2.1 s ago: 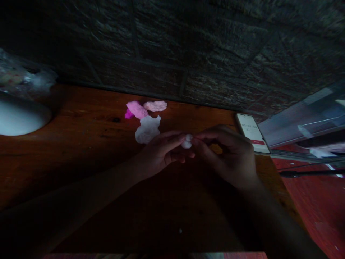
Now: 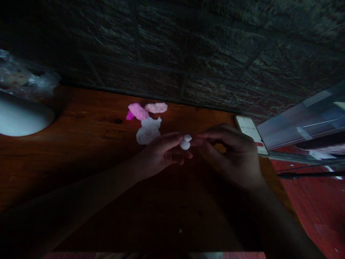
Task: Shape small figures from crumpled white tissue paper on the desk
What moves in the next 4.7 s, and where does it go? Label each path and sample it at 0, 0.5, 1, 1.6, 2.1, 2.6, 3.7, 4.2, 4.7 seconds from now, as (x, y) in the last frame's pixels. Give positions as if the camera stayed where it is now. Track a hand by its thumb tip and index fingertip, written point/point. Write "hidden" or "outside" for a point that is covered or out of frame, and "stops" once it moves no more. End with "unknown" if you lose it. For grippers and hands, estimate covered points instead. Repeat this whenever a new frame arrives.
small white tissue figure: (186, 142) (187, 148) hidden hidden (183, 153) stops
left hand: (186, 138)/(190, 138) (190, 141)/(192, 145) (189, 156)/(192, 155) (186, 145)/(186, 139) (185, 145)/(189, 144) (183, 147)/(188, 149) (166, 150)/(165, 153) (175, 228)/(174, 237) (145, 135)/(146, 138)
right hand: (199, 142)/(194, 139) (194, 147)/(190, 144) (200, 137)/(201, 136) (190, 146)/(188, 143) (188, 143)/(184, 144) (184, 149)/(186, 151) (192, 143)/(190, 137) (193, 143)/(186, 140) (190, 149)/(186, 141)

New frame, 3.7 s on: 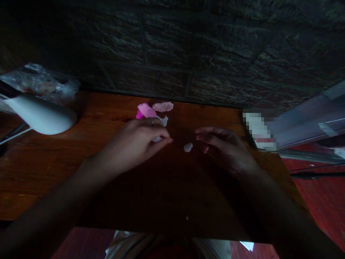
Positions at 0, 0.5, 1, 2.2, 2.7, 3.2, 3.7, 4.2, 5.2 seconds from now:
left hand: (173, 145)/(172, 148) (182, 216)/(182, 224) (154, 132)/(155, 135) (187, 152)/(189, 151) (193, 150)/(193, 144) (188, 141)/(192, 140) (190, 144)/(192, 142) (189, 144)/(191, 139) (186, 141)/(191, 138)
right hand: (197, 138)/(195, 133) (197, 137)/(192, 136) (195, 143)/(191, 136) (192, 140)/(193, 144) (195, 138)/(194, 133) (197, 137)/(193, 131) (196, 137)/(193, 138) (195, 136)/(195, 142) (197, 134)/(197, 144)

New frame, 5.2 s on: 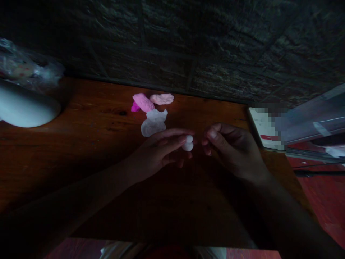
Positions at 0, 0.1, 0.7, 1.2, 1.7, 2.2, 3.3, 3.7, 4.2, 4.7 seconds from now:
small white tissue figure: (188, 143) (188, 143) hidden hidden hidden hidden hidden hidden (168, 155) (175, 151)
left hand: (189, 139)/(194, 135) (188, 137)/(193, 135) (190, 140)/(191, 154) (189, 144)/(191, 149) (190, 143)/(189, 150) (166, 122)/(166, 127) (167, 121)/(168, 131) (177, 134)/(176, 146) (181, 150)/(189, 143) (192, 160)/(189, 153)
right hand: (204, 131)/(202, 143) (203, 130)/(199, 139) (190, 144)/(188, 145) (191, 148)/(184, 142) (195, 149)/(185, 148) (202, 131)/(202, 133) (171, 129)/(165, 123) (178, 138)/(172, 140) (203, 117)/(201, 135) (192, 138)/(198, 133)

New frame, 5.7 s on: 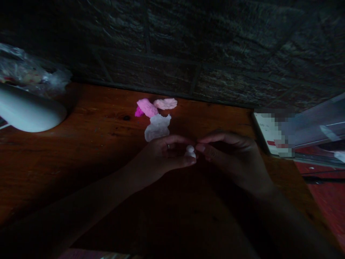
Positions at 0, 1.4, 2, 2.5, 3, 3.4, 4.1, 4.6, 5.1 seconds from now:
small white tissue figure: (190, 152) (189, 150) (193, 148) (193, 149) (193, 148) (193, 148) (194, 149) (197, 158) (196, 162)
left hand: (201, 161)/(196, 147) (200, 161)/(193, 146) (199, 150)/(198, 145) (198, 150)/(197, 146) (199, 152)/(197, 147) (200, 153)/(196, 146) (200, 151)/(196, 147) (203, 158)/(200, 154) (204, 162)/(199, 164)
right hand: (197, 148)/(198, 144) (203, 139)/(200, 137) (200, 144)/(199, 140) (198, 150)/(193, 147) (200, 151)/(195, 144) (200, 150)/(198, 143) (200, 148)/(196, 144) (203, 155)/(199, 153) (203, 159)/(201, 157)

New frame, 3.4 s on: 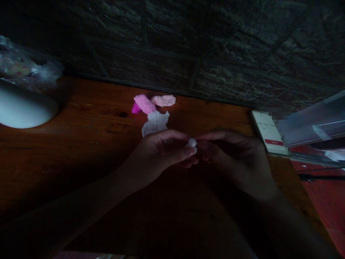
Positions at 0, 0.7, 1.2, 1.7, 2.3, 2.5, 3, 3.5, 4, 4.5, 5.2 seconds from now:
small white tissue figure: (192, 145) (193, 146) (196, 155) (195, 160) (193, 156) (193, 156) (193, 155) (194, 149) (193, 148) (193, 147) (191, 145)
left hand: (199, 151)/(195, 144) (200, 149)/(195, 144) (203, 156)/(199, 151) (204, 160)/(198, 162) (198, 146)/(200, 154) (200, 147)/(200, 154) (199, 147)/(198, 153) (199, 151)/(198, 144) (199, 151)/(196, 143) (199, 151)/(197, 144) (196, 145)/(197, 139)
right hand: (199, 147)/(198, 141) (199, 145)/(196, 141) (202, 153)/(199, 151) (202, 157)/(200, 155) (205, 156)/(193, 151) (206, 156)/(192, 148) (205, 155)/(194, 145) (208, 148)/(201, 139) (199, 150)/(196, 146) (201, 152)/(195, 150) (203, 146)/(198, 141)

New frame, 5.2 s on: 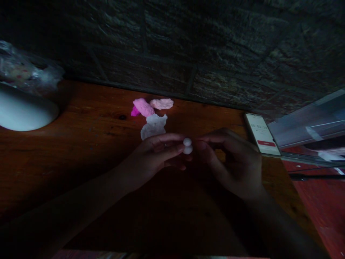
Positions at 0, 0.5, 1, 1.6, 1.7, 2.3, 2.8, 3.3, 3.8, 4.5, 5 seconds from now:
small white tissue figure: (188, 146) (188, 145) (171, 125) (140, 128) (141, 127) (139, 128) (140, 128) (140, 129) (169, 135) (174, 147) (173, 151)
torn white tissue sheet: (154, 126) (154, 126) (154, 126) (150, 130) (150, 130) (148, 129) (147, 129) (146, 128) (155, 121) stops
left hand: (191, 147)/(193, 141) (190, 147)/(192, 135) (178, 134)/(179, 119) (143, 129)/(147, 122) (143, 129)/(147, 122) (143, 131)/(145, 123) (143, 131)/(144, 125) (144, 134)/(147, 121) (174, 143)/(172, 131) (182, 151)/(181, 146) (183, 158)/(183, 148)
right hand: (198, 147)/(193, 143) (202, 139)/(199, 136) (198, 139)/(194, 134) (161, 125)/(156, 127) (158, 124)/(155, 126) (157, 134)/(155, 135) (156, 126)/(158, 129) (161, 126)/(160, 122) (195, 136)/(193, 134) (190, 145)/(186, 139) (185, 147)/(183, 147)

